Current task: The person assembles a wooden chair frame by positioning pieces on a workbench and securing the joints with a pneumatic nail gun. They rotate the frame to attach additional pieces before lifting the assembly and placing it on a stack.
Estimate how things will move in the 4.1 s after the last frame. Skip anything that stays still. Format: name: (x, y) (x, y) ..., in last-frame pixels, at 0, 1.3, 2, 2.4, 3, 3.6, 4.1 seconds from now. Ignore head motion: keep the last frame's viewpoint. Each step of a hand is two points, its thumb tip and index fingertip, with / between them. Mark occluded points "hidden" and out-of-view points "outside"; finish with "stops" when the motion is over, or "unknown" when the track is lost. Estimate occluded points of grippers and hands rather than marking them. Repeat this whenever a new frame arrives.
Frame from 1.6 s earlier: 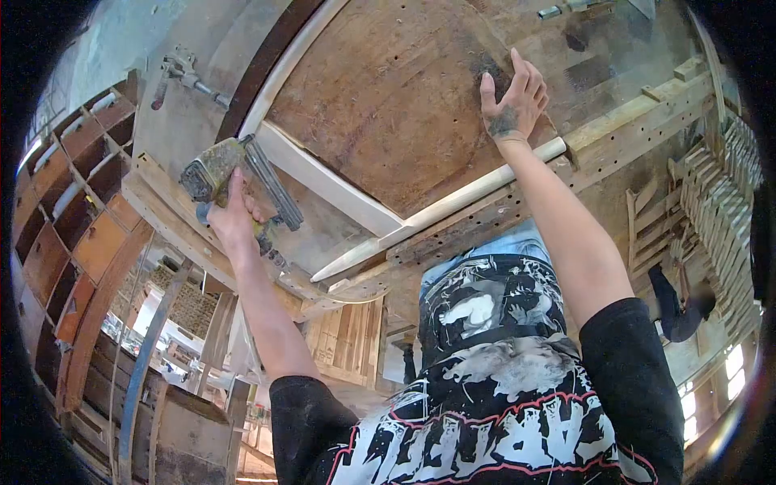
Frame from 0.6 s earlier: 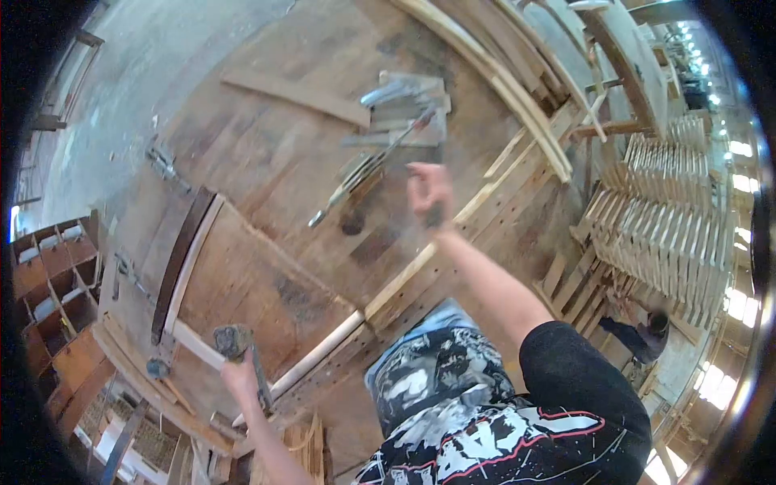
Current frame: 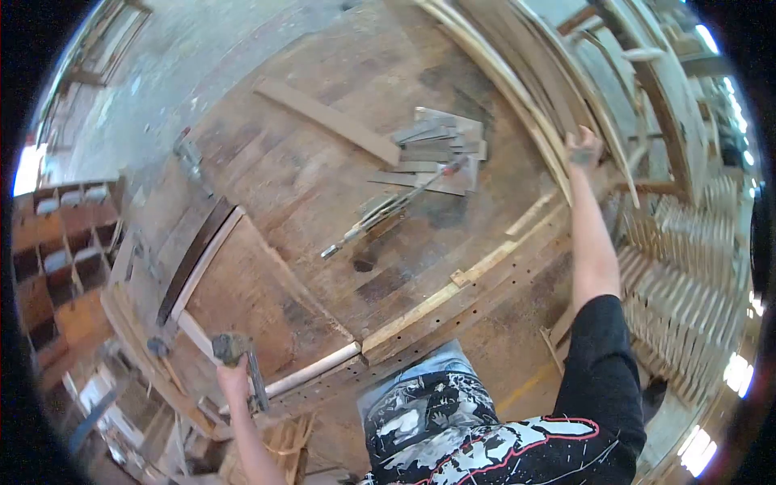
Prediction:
pneumatic nail gun: (238, 359) (267, 348) (271, 347) (247, 347) (228, 344) (327, 310) (333, 316)
curved wooden slat: (552, 85) (283, 256) (279, 262) (281, 260) (294, 273) (286, 250) (296, 250)
left hand: (246, 355)/(239, 355) (251, 369)/(242, 367) (249, 375)/(240, 372) (240, 365)/(234, 364) (241, 355)/(235, 354) (391, 325)/(367, 321) (406, 327)/(376, 327)
right hand: (570, 134)/(581, 127) (333, 327)/(333, 310) (323, 334)/(325, 318) (326, 330)/(330, 315) (328, 336)/(338, 314) (315, 349)/(323, 325) (321, 351)/(326, 324)

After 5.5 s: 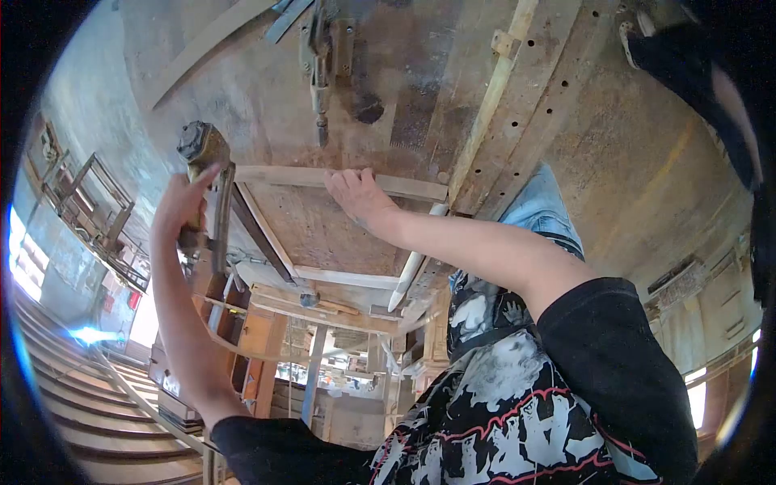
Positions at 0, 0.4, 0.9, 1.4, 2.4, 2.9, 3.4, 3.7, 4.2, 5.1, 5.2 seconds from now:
pneumatic nail gun: (206, 182) (356, 286) (365, 307) (367, 301) (367, 301) (367, 301) (352, 304) (318, 329) (291, 292) (357, 292) (381, 291)
pale wooden chair frame: (346, 278) (346, 278) (346, 278) (346, 278) (317, 302) (314, 359) (354, 263) (353, 256) (352, 244) (348, 256) (348, 256)
curved wooden slat: (321, 178) (298, 179) (288, 176) (272, 171) (205, 243) (205, 391) (257, 199) (259, 185) (295, 105) (304, 126) (305, 126)
left hand: (220, 171)/(205, 197) (354, 315)/(345, 299) (371, 316)/(360, 316) (248, 296)/(256, 275) (321, 311)/(333, 293) (338, 330)/(321, 335) (362, 307)/(349, 309) (331, 331)/(328, 332) (300, 295)/(296, 292) (366, 304)/(364, 304) (384, 304)/(382, 305)
right hand: (351, 195)/(331, 172) (358, 200)/(330, 175) (363, 204)/(336, 171) (362, 210)/(345, 176) (354, 285)/(349, 282) (307, 394)/(301, 367) (418, 258)/(415, 238) (411, 277)/(394, 271) (416, 269)/(392, 264) (436, 279)/(402, 257) (435, 279)/(403, 256)

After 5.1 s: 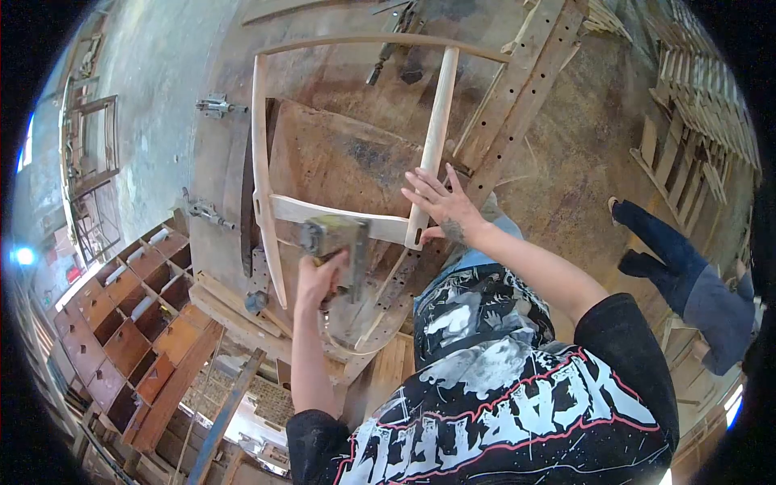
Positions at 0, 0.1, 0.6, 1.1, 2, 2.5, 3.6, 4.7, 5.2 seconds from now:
pneumatic nail gun: (335, 245) (362, 248) (372, 242) (317, 305) hidden hidden hidden (331, 324) (331, 324)
pale wooden chair frame: (333, 217) (334, 217) (333, 213) (341, 206) (398, 154) (616, 200) (569, 46) (550, 65) (550, 65)
curved wooden slat: (384, 39) (385, 39) (369, 42) (363, 39) outside (713, 240) (630, 91) hidden hidden
left hand: (342, 255)/(338, 260) (364, 257)/(359, 263) (373, 260)/(368, 264) (329, 319)/(312, 315) (314, 283)/(283, 277) (601, 240)/(616, 229) (586, 64)/(583, 62) (510, 311)/(504, 310) (440, 410)/(442, 409)
right hand: (427, 242)/(405, 190) (426, 242)/(406, 190) (426, 241)/(405, 193) (365, 249)/(361, 213) (427, 253)/(439, 217) (641, 259)/(643, 245) (572, 322)/(570, 323) (628, 242)/(626, 246) (486, 315)/(486, 309)

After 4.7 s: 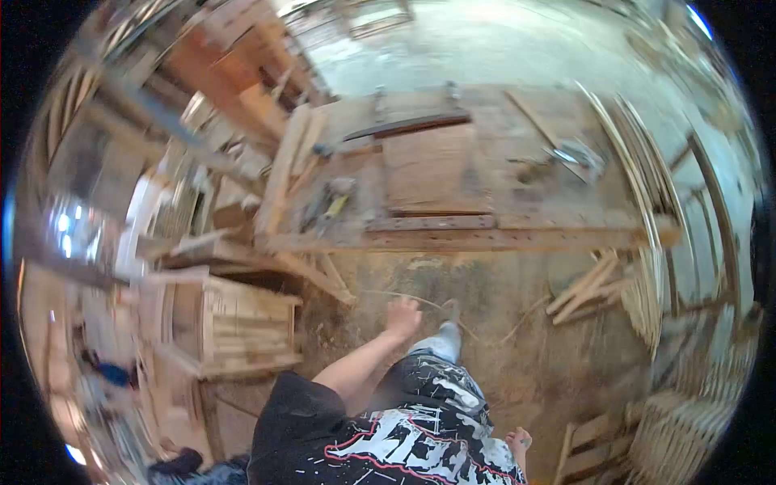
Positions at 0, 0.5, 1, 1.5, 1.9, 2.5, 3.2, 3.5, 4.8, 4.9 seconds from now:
pale wooden chair frame: hidden (150, 309) (139, 305) (147, 301) (133, 316) (141, 265) (327, 132) (376, 166) stops
left hand: (418, 318)/(414, 314) (264, 333)/(264, 335) (186, 369)/(184, 374) (184, 364)/(183, 369) (185, 386)/(183, 391) (153, 322)/(143, 322) (320, 152)/(307, 139) (394, 180)/(393, 173) (384, 175)/(367, 169) (385, 176)/(368, 170)
right hand: (517, 428)/(512, 431) (396, 312)/(399, 314) (227, 272)/(231, 273) (186, 284)/(187, 275) (173, 290)/(175, 285) (176, 276)/(192, 279) (423, 239)/(428, 236) (432, 230)/(436, 219) (467, 180)/(472, 174) (476, 177)/(484, 173)

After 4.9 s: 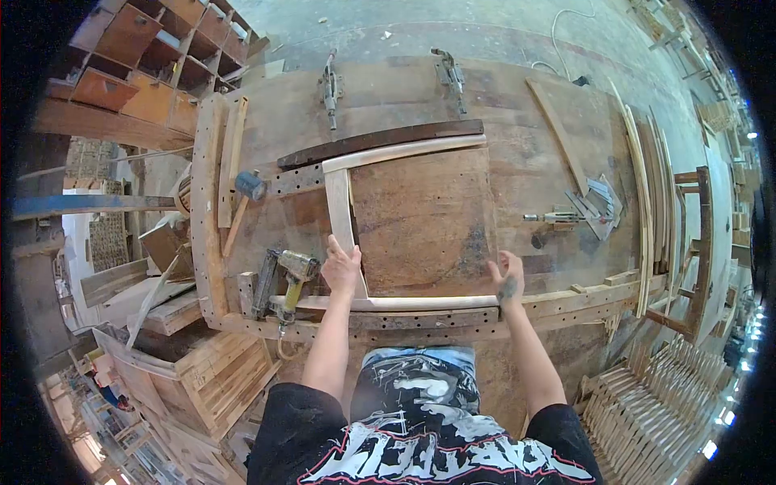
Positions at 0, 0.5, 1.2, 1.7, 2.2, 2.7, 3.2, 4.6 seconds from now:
pneumatic nail gun: (287, 280) (287, 280) (287, 280) (287, 280) (287, 280) (287, 276) (300, 304) (307, 175)
metal toggle clamp: (330, 89) (330, 89) (307, 93) (335, 94) stops
left hand: (357, 247)/(329, 236) (312, 175)/(296, 172) (331, 51)/(323, 59) (316, 44)/(320, 57) (334, 85)/(336, 93) (308, 288)/(282, 270) (316, 313)/(307, 303) (327, 172)/(315, 179)
right hand: (490, 263)/(500, 254) (481, 242)/(500, 244) stops

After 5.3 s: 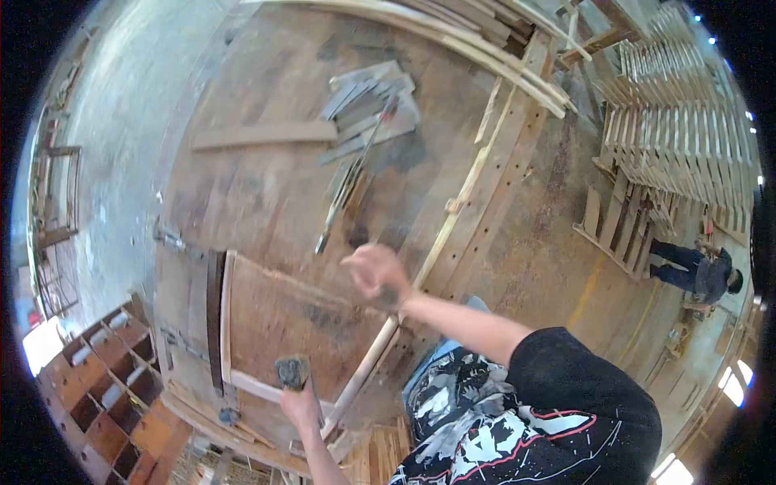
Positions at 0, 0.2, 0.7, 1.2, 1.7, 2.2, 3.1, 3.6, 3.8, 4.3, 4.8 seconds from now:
pneumatic nail gun: (295, 377) (294, 373) (292, 367) (291, 369) (299, 376) (294, 383) (297, 383) (292, 348) (343, 286) (401, 270) (401, 278)
curved wooden slat: hidden hidden outside outside (288, 268) (295, 279) (295, 279) (317, 287) (324, 285) (249, 242) (264, 244)
left hand: (309, 378)/(299, 380) (309, 373)/(300, 378) (309, 365)/(301, 376) (302, 370)/(292, 375) (308, 382)/(298, 386) (305, 386)/(296, 388) (309, 384)/(299, 384) (305, 339)/(302, 356) (359, 268)/(347, 297) (428, 254)/(401, 273) (430, 264)/(400, 284)
right hand: (358, 273)/(351, 256) (455, 105)/(453, 95) (450, 21)/(472, 20) outside/(442, 13) (374, 298)/(374, 289) (371, 317)/(374, 306) (348, 303)/(352, 297) (348, 301)/(348, 301) (357, 313)/(357, 309) (352, 319)/(343, 304) (357, 322)/(346, 306)

